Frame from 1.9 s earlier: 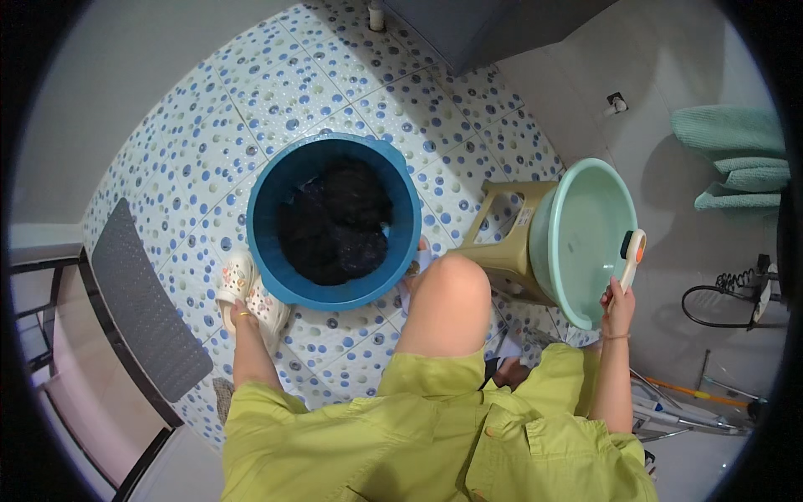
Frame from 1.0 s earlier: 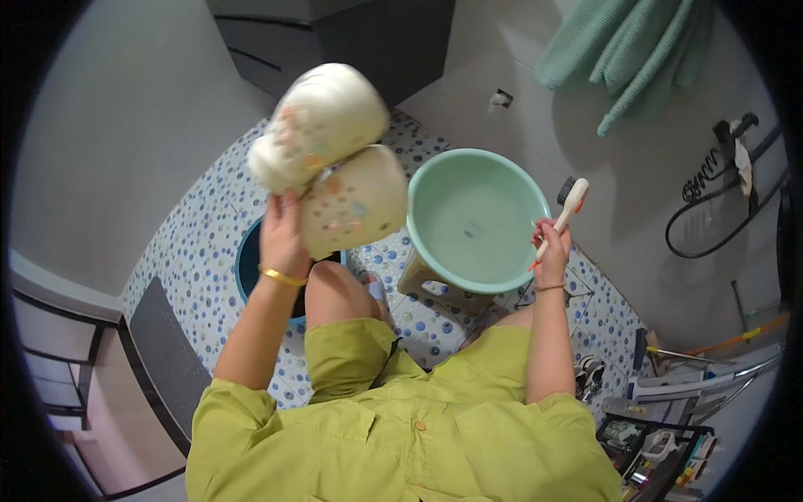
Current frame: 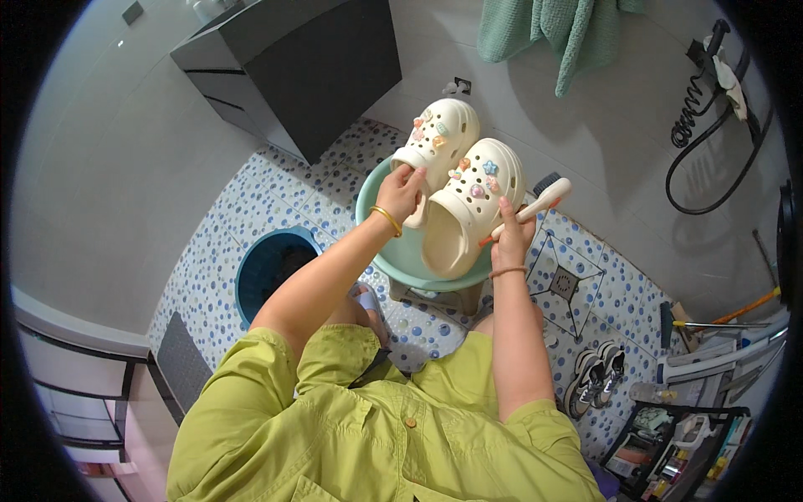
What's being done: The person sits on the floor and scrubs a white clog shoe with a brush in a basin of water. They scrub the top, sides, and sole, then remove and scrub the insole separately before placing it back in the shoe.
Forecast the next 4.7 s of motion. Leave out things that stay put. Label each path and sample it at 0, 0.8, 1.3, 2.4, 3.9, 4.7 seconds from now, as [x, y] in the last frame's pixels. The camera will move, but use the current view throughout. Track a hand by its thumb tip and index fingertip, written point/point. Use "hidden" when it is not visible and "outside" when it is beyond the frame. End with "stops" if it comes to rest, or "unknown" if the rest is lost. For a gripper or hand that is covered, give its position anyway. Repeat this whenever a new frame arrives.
white clog with charms: [434, 147] [425, 190] [430, 197] [429, 204] [429, 200] [436, 206]
white clog with charms: [472, 205] [515, 197] [506, 189] [542, 239] [481, 244] [472, 268]
white and orange scrub brush: [533, 207] [576, 229] [573, 225] [579, 265] [582, 254] [568, 274]
left hand: [423, 167]/[426, 175] [443, 230]/[433, 209] [444, 237]/[440, 221] [446, 243]/[436, 224] [452, 234]/[448, 215] [445, 246]/[452, 223]
right hand: [501, 200]/[516, 200] [567, 209]/[561, 207] [563, 207]/[558, 202] [562, 252]/[567, 256] [562, 253]/[559, 249] [550, 274]/[548, 271]

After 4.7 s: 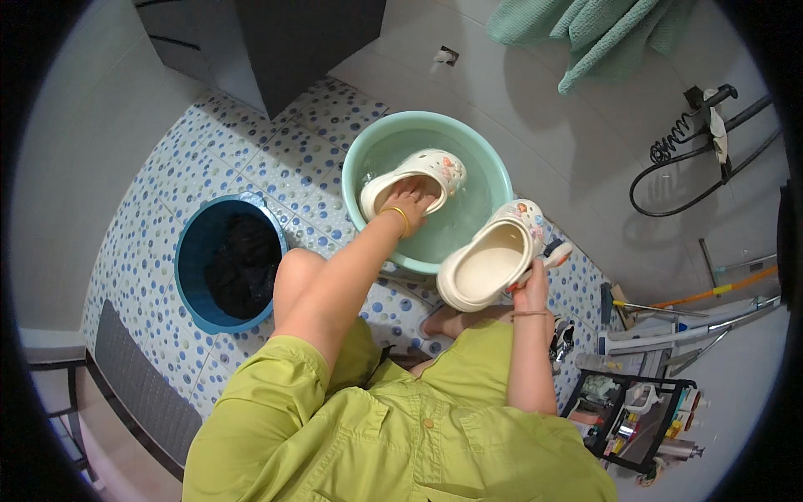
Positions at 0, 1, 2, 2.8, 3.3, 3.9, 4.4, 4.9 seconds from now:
white clog with charms: [417, 178] hidden [428, 181] [420, 178] [433, 187] [441, 157] [438, 140] [448, 150]
white clog with charms: [494, 256] [459, 292] [409, 302] stops
white and orange scrub brush: [551, 259] [504, 292] [538, 261] [468, 188] [476, 172] [448, 189] [449, 168] [527, 150]
right hand: [534, 257]/[531, 254] [480, 295]/[490, 304] [531, 257]/[528, 256] [461, 197]/[483, 186] [470, 185]/[486, 164] [449, 210]/[464, 177] [444, 192]/[463, 157] [513, 153]/[524, 148]

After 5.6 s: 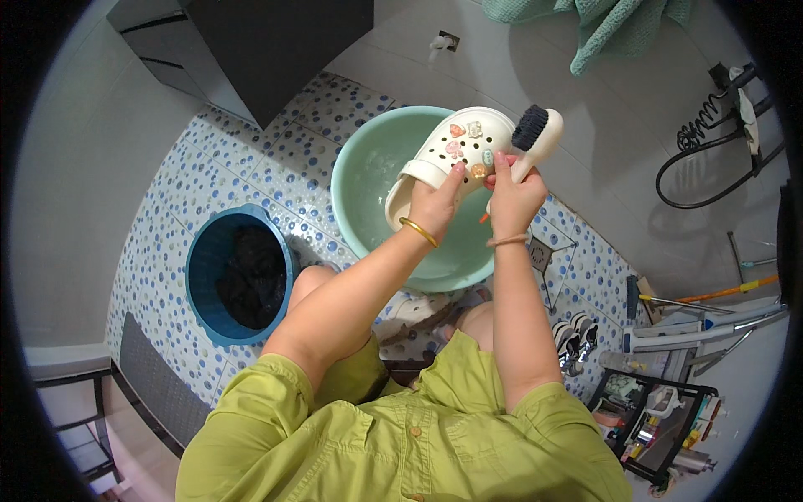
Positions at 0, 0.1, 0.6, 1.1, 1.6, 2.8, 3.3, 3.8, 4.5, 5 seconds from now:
white clog with charms: [450, 157] [447, 155] [444, 154] [433, 166] [430, 168] [437, 174] [436, 170] [445, 170] [436, 180] [449, 183]
white and orange scrub brush: [529, 148] [520, 143] [509, 148] [493, 148] [490, 154] [527, 162] [558, 167] [519, 153] [474, 149] [517, 152]
left hand: [461, 164]/[459, 149] [456, 162]/[455, 149] [457, 161]/[455, 146] [458, 171]/[454, 158] [454, 165]/[456, 161] [469, 183]/[468, 179] [462, 177]/[461, 173] [434, 154]/[438, 149] [425, 153]/[431, 143] [427, 160]/[436, 150]
right hand: [498, 153]/[501, 161] [494, 152]/[496, 160] [494, 163]/[503, 166] [488, 170]/[499, 164] [491, 174]/[501, 172] [503, 174]/[503, 177] [533, 170]/[531, 168] [517, 169]/[529, 149] [461, 168]/[482, 136] [516, 154]/[530, 144]

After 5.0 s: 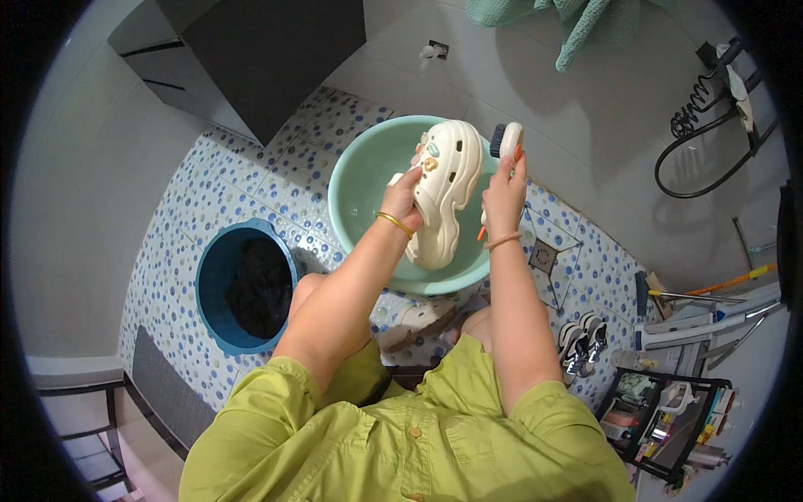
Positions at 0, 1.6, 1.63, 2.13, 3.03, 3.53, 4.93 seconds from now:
white clog with charms: [443, 188] [414, 206] [411, 207] [426, 209] [438, 153] [431, 155] [411, 204]
white and orange scrub brush: [507, 153] [419, 180] [411, 192] [440, 169] [508, 155] [540, 151] [445, 186]
left hand: [420, 167]/[429, 157] [400, 174]/[407, 175] [401, 176]/[406, 177] [418, 178]/[421, 174] [433, 170]/[438, 138] [447, 183]/[445, 156] [424, 202]/[421, 202]
right hand: [506, 156]/[520, 145] [419, 199]/[422, 165] [420, 204]/[422, 169] [441, 184]/[445, 154] [502, 168]/[525, 141] [509, 161]/[526, 160] [444, 201]/[465, 172]

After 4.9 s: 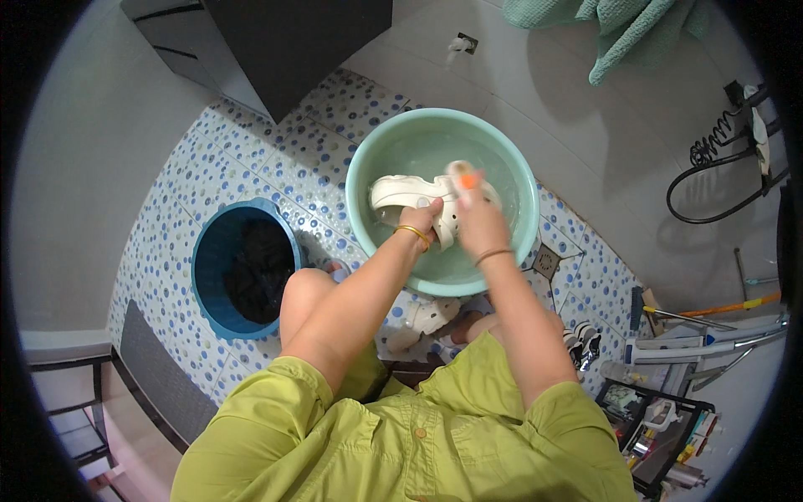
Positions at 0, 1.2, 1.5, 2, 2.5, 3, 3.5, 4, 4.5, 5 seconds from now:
white clog with charms: [427, 198] [445, 208] [441, 209] [446, 210] [453, 208] [454, 209] [458, 197] [447, 191] [445, 182] [440, 179]
white and orange scrub brush: [467, 184] [446, 172] [448, 186] [450, 190] [453, 171] [466, 185] [515, 212] [453, 174] [477, 245] [502, 192]
left hand: [441, 198]/[437, 197] [433, 195]/[405, 182] [430, 197]/[399, 182] [437, 199]/[409, 184] [440, 197]/[415, 182] [442, 193]/[416, 181] [429, 177]/[448, 179] [415, 169]/[461, 170] [447, 172]/[452, 168] [448, 187]/[435, 175]
right hand: [464, 200]/[489, 172] [453, 190]/[447, 158] [458, 200]/[448, 167] [457, 201]/[447, 169] [459, 187]/[455, 156] [475, 204]/[477, 173] [511, 232]/[522, 201] [453, 199]/[467, 169] [479, 264]/[488, 224] [498, 207]/[512, 180]

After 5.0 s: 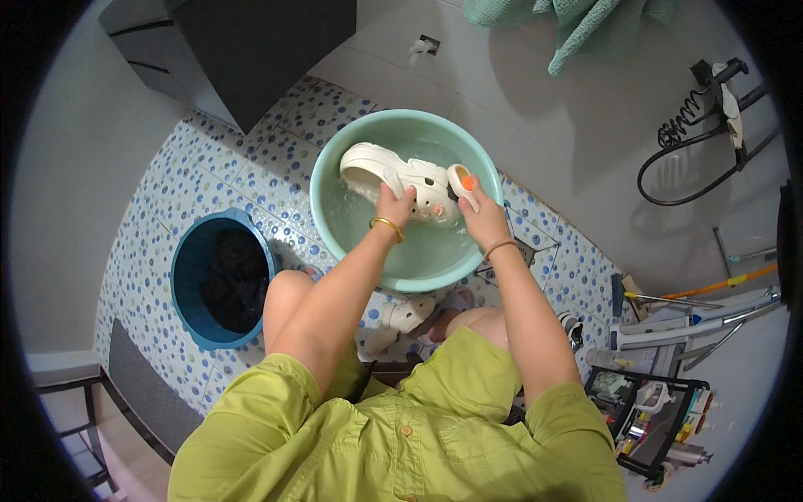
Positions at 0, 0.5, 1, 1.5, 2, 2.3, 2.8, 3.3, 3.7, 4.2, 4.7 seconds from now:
white clog with charms: [404, 179] [409, 191] [429, 200] [441, 173] [427, 165] [424, 184] [416, 179] [421, 191] [413, 187] [412, 190] [420, 184]
white and orange scrub brush: [464, 187] [445, 194] [487, 188] [489, 209] [497, 181] [484, 163] [461, 211] [499, 166] [436, 219] [454, 142] [457, 200]
left hand: [412, 187]/[398, 176] [421, 190]/[410, 186] [416, 178]/[413, 180] [387, 147]/[424, 155] [414, 179]/[413, 160] [414, 193]/[412, 177] [409, 185]/[408, 170] [403, 181]/[408, 174] [389, 173]/[398, 164] [398, 177]/[409, 175] [401, 172]/[410, 165]
right hand: [461, 202]/[474, 175] [447, 216]/[452, 182] [484, 200]/[501, 179] [501, 190]/[476, 194] [496, 183]/[486, 183] [483, 185]/[503, 159] [461, 232]/[477, 195] [486, 184]/[506, 160] [441, 214]/[450, 201] [453, 170]/[474, 139] [460, 221]/[482, 185]

